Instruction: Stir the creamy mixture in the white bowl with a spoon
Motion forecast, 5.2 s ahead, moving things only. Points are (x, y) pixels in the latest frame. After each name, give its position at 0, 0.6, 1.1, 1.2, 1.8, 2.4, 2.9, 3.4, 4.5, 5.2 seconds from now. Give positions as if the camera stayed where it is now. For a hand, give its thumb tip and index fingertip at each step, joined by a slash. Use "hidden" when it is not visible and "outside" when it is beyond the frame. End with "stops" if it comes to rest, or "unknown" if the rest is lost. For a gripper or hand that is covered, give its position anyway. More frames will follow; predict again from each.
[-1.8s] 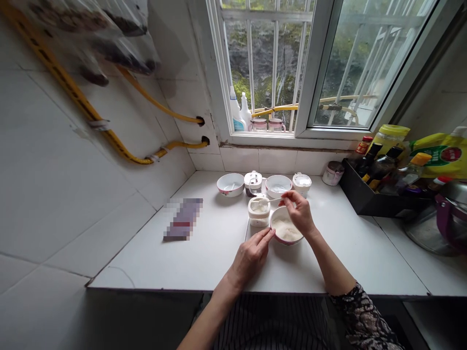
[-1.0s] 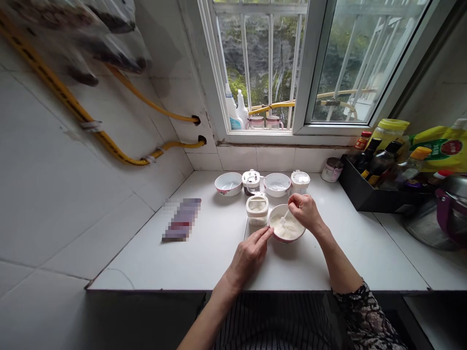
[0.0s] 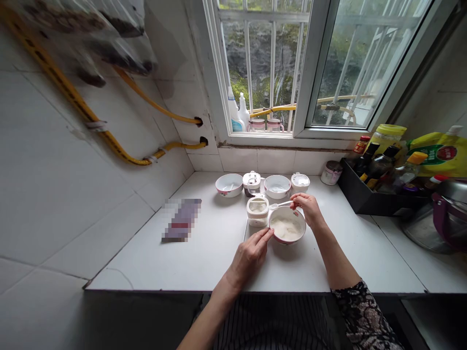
small white plastic spoon: (281, 204) (272, 200) (283, 218) (281, 218) (285, 211) (267, 207) (283, 206) (282, 218) (273, 200) (287, 213)
right hand: (294, 200)/(292, 200) (284, 199)/(280, 200) (289, 207)/(287, 212) (288, 209)/(286, 213) (297, 204)/(294, 205) (277, 203)/(272, 207) (295, 199)/(292, 200) (290, 209)/(286, 211) (285, 196)/(283, 197) (297, 202)/(294, 205)

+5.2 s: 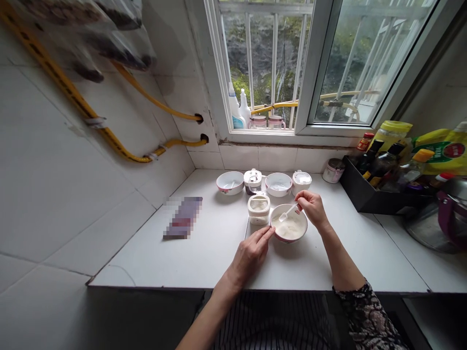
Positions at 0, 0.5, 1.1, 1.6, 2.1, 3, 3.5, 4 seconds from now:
small white plastic spoon: (289, 211) (285, 215) (286, 214) (284, 206) (267, 205) (284, 214) (286, 211) (273, 199)
right hand: (298, 201)/(296, 203) (294, 205)/(291, 208) (296, 204)/(292, 206) (298, 200)/(296, 200) (277, 204)/(271, 209) (292, 206)/(288, 209) (297, 203)/(293, 204) (285, 196)/(282, 197)

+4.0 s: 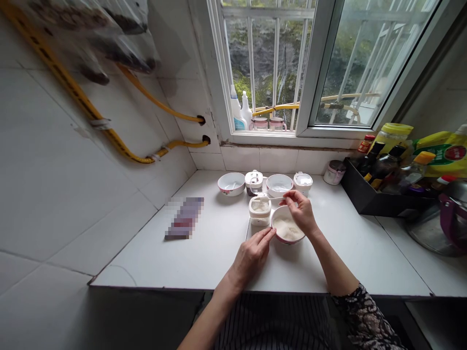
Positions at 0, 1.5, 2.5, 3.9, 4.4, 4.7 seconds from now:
small white plastic spoon: (274, 200) (287, 209) (289, 211) (270, 206) (290, 212) (284, 217)
right hand: (286, 198)/(283, 198) (300, 203)/(297, 203) (298, 203)/(294, 205) (281, 205)/(278, 208) (300, 203)/(297, 205) (292, 209)/(288, 213)

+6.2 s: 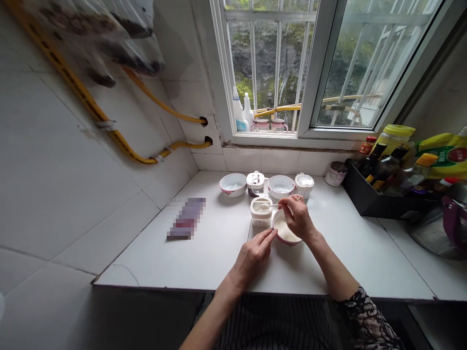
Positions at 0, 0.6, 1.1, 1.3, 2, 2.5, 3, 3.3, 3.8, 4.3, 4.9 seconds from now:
small white plastic spoon: (271, 205) (291, 209) (287, 220) (289, 216) (286, 206) (273, 203) (289, 220) (289, 218) (289, 212) (270, 207) (293, 211)
right hand: (283, 204)/(279, 207) (302, 202)/(300, 202) (294, 208)/(292, 212) (298, 206)/(296, 208) (298, 202)/(296, 202) (287, 203)/(281, 206) (294, 211)/(292, 216) (297, 207)/(295, 211) (301, 204)/(299, 205) (281, 205)/(277, 207) (303, 201)/(301, 203)

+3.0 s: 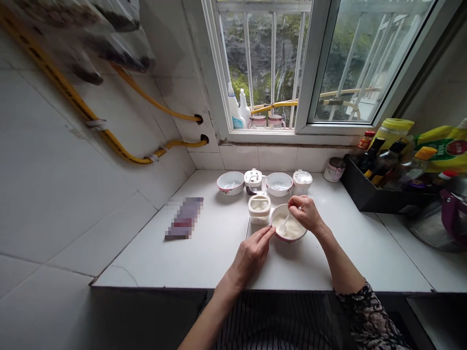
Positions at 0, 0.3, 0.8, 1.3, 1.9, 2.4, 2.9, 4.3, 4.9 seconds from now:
small white plastic spoon: (287, 217) (287, 216) (287, 209) (268, 204) (291, 208) (287, 213) (286, 207) (286, 213) (286, 207)
right hand: (292, 208)/(290, 213) (295, 204)/(293, 208) (299, 201)/(297, 202) (279, 203)/(274, 205) (301, 198)/(299, 200) (295, 203)/(292, 207) (299, 201)/(296, 202) (294, 204)/(291, 207) (299, 200)/(296, 201)

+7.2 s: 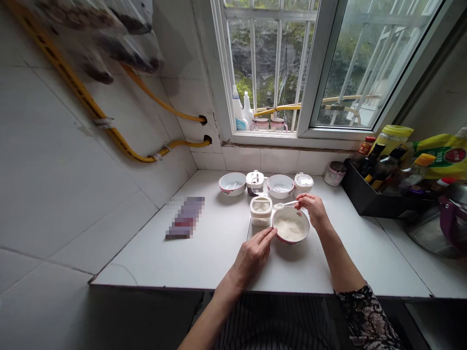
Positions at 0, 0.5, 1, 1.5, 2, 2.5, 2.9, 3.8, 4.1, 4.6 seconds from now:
small white plastic spoon: (287, 204) (270, 202) (290, 213) (289, 214) (289, 217) (287, 217) (288, 204) (278, 199) (289, 207) (286, 215)
right hand: (299, 200)/(297, 200) (280, 203)/(275, 206) (299, 205)/(296, 206) (298, 205)/(295, 207) (298, 207)/(294, 209) (297, 207)/(293, 210) (300, 200)/(298, 200) (291, 196)/(288, 197) (300, 201)/(297, 202) (296, 207)/(292, 208)

